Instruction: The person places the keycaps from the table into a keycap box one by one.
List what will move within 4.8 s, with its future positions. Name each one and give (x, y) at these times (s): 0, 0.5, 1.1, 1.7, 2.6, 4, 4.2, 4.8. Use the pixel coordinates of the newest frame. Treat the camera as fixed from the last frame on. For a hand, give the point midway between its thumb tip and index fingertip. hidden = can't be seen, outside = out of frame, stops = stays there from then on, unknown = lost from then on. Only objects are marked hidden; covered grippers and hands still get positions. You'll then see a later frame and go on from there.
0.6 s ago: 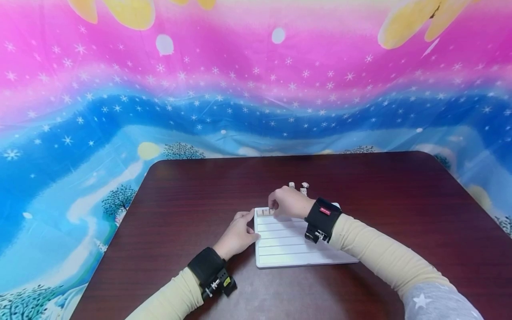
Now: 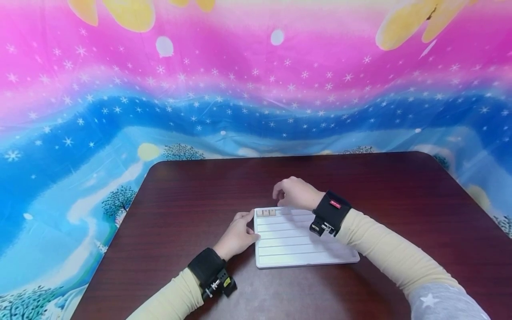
cream keycap: hidden hidden (302, 197) (302, 196) (303, 195) (293, 203) (290, 204) (281, 207)
right hand: (279, 203) (287, 192) (302, 194) (305, 198) (304, 197) (295, 206) (291, 207) (282, 211)

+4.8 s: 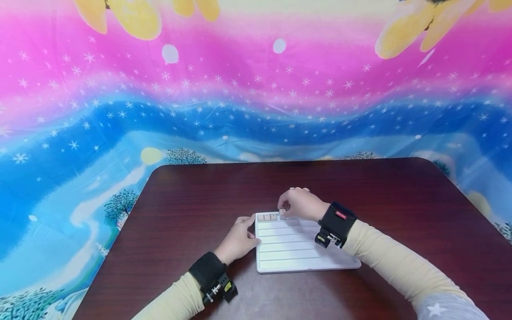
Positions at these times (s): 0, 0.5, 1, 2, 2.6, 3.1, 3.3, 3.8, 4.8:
right hand: (283, 215) (283, 218) (283, 219) (283, 218) (283, 217) (284, 200) (286, 192) (302, 185) (303, 195)

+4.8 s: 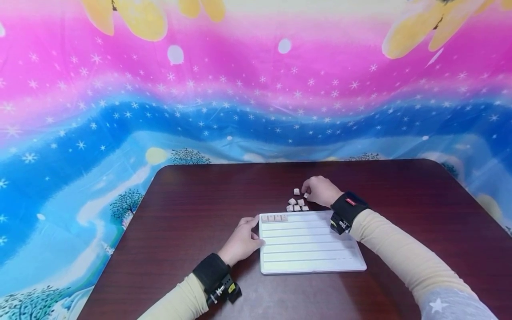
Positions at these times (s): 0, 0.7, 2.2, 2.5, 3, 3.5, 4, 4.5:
cream keycap: (306, 195) (307, 197) (310, 196) (309, 196) (300, 207) (292, 214) stops
right hand: (308, 196) (310, 198) (311, 197) (310, 198) (302, 209) (295, 218) stops

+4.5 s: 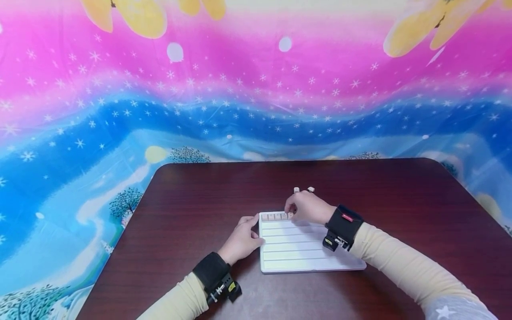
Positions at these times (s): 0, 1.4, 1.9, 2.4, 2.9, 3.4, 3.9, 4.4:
cream keycap: (300, 201) (300, 201) (300, 202) (299, 200) (302, 197) (302, 198) (299, 204) (298, 213)
right hand: (293, 218) (300, 196) (302, 203) (301, 202) (302, 197) (302, 198) (301, 206) (300, 215)

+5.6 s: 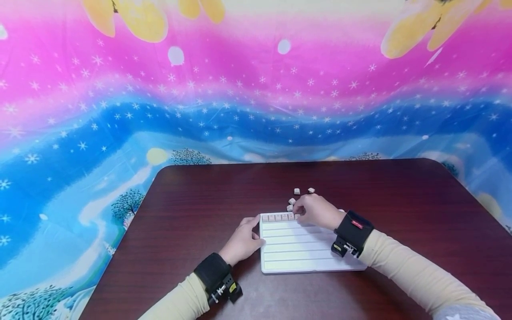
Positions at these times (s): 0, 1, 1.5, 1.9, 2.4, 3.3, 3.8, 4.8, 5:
cream keycap: (311, 190) (311, 190) (311, 190) (313, 191) (315, 191) (319, 192) (322, 196) (310, 208) (307, 212)
right hand: (299, 218) (313, 181) (312, 190) (314, 193) (317, 194) (318, 194) (322, 197) (311, 211) (309, 215)

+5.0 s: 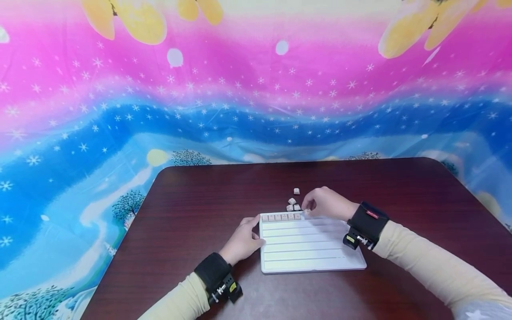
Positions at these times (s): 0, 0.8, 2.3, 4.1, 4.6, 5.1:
right hand: (308, 214) (305, 218) (305, 204) (305, 206) (307, 204) (313, 210)

